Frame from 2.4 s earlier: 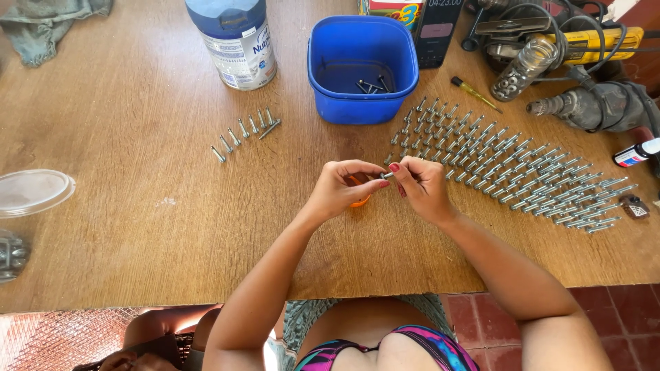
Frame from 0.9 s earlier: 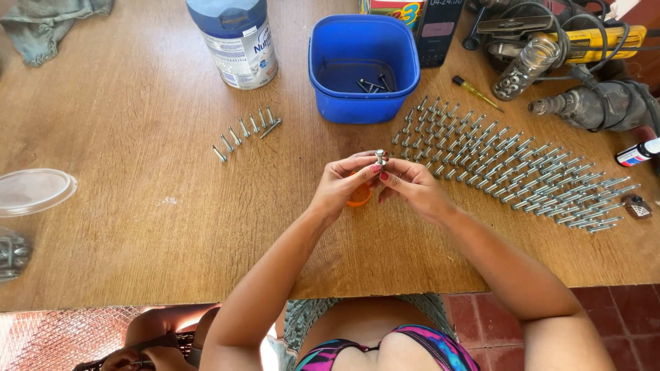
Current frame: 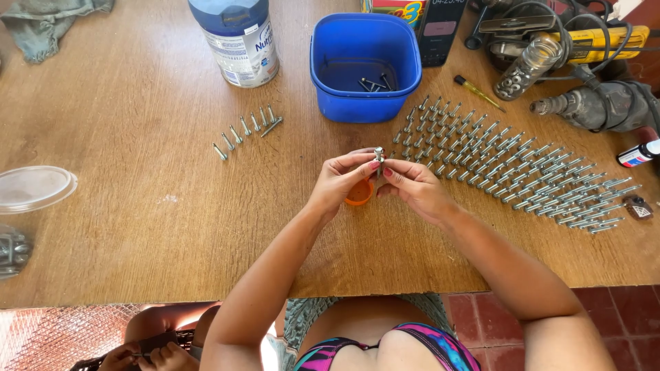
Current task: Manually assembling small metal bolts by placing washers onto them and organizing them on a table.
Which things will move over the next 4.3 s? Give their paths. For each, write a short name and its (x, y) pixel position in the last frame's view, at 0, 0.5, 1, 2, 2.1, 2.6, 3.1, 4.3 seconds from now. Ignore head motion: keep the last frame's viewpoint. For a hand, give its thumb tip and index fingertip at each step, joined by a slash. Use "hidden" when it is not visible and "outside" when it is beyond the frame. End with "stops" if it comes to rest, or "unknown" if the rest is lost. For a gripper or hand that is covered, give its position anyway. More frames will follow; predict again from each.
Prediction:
right hand: (385, 171)/(370, 165) (378, 180)/(378, 173) (379, 175)/(371, 172) (376, 186)/(378, 178) (377, 182)/(374, 174) (376, 185)/(380, 179) (382, 177)/(371, 174) (383, 178)/(374, 171)

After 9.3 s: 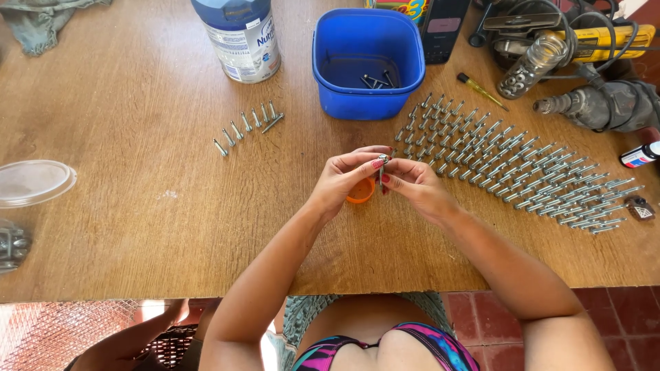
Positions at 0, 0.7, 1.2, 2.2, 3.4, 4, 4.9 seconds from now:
silver hex-head bolt: (382, 170) (382, 170) (378, 166) (394, 143) hidden hidden hidden
clear jar of washers: (531, 66) (531, 66) (531, 66) (531, 66) (531, 66) (526, 62) (416, 178)
left hand: (382, 165)/(387, 156) (383, 169)/(388, 160) (375, 159)/(381, 151) (379, 179)/(380, 168) (388, 203)/(384, 193) (376, 176)/(373, 166) (358, 163)/(356, 161)
right hand: (381, 177)/(374, 171) (375, 186)/(380, 180) (378, 180)/(374, 174) (397, 153)/(400, 149) (468, 36)/(507, 5) (502, 63)/(538, 54) (413, 193)/(423, 155)

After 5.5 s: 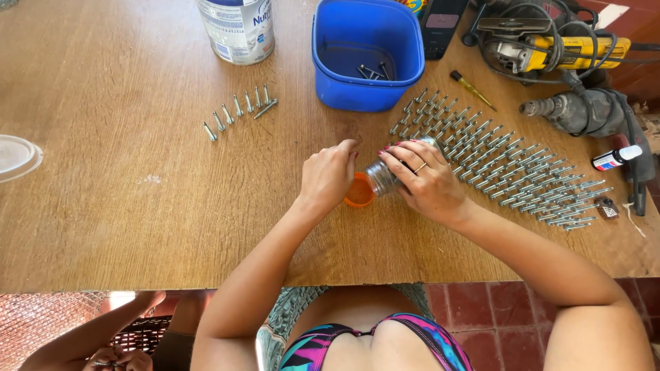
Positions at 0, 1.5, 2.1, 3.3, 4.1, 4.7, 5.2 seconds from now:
silver hex-head bolt: (265, 109) (265, 109) (265, 109) (265, 109) (269, 109) (302, 136) (382, 167)
clear jar of washers: (399, 168) (397, 168) (432, 131) (517, 69) (534, 77) stops
left hand: (353, 153)/(356, 145) (355, 155)/(357, 146) (352, 153)/(350, 135) (356, 153)/(352, 141) (255, 123)/(254, 121) (298, 150)/(289, 148) (362, 173)/(365, 162)
right hand: (396, 179)/(383, 154) (392, 170)/(377, 156) (407, 157)/(427, 114) (495, 66)/(541, 61) (472, 135)/(503, 108) (392, 176)/(394, 168) (390, 176)/(389, 160)

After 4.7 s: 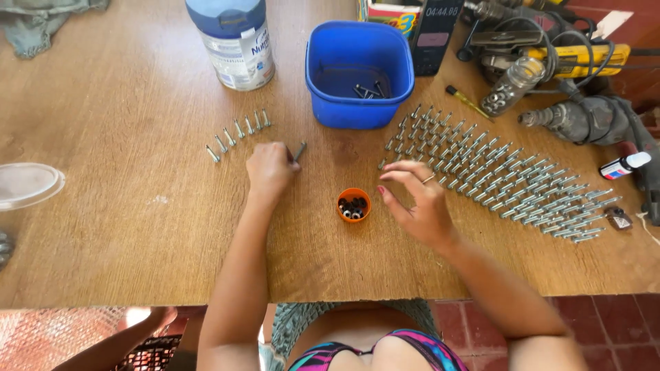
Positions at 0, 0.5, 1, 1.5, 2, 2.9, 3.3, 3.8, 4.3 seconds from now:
silver hex-head bolt: (299, 153) (367, 177) (393, 176) (391, 184) (385, 177) (390, 172) (385, 173) (383, 173) (381, 183)
small black washer: hidden hidden hidden hidden (363, 165) (369, 172) (368, 173) (367, 173) (370, 179)
left hand: (297, 166)/(288, 164) (352, 184)/(355, 174) (356, 205)/(356, 196) (365, 197)/(363, 189) (359, 167)/(365, 163) (372, 182)/(369, 167) (372, 184)/(369, 170) (372, 180)/(371, 167) (374, 186)/(374, 172)
right hand: (379, 186)/(380, 178) (379, 186)/(377, 171) (405, 185)/(405, 178) (401, 188)/(402, 182) (390, 193)/(395, 190) (404, 176)/(401, 168) (399, 174)/(392, 173) (392, 177)/(391, 163) (393, 176)/(385, 175)

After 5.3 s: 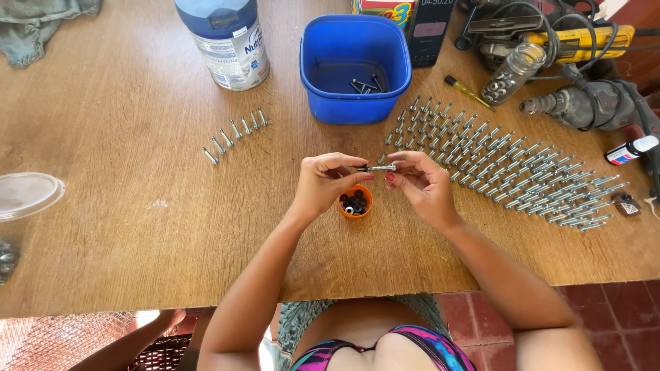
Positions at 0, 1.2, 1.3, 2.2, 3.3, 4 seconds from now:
right hand: (388, 174)/(390, 154) (395, 167)/(390, 194) (394, 165)/(389, 196) (394, 169)/(380, 177) (386, 176)/(387, 164) (384, 176)/(388, 155)

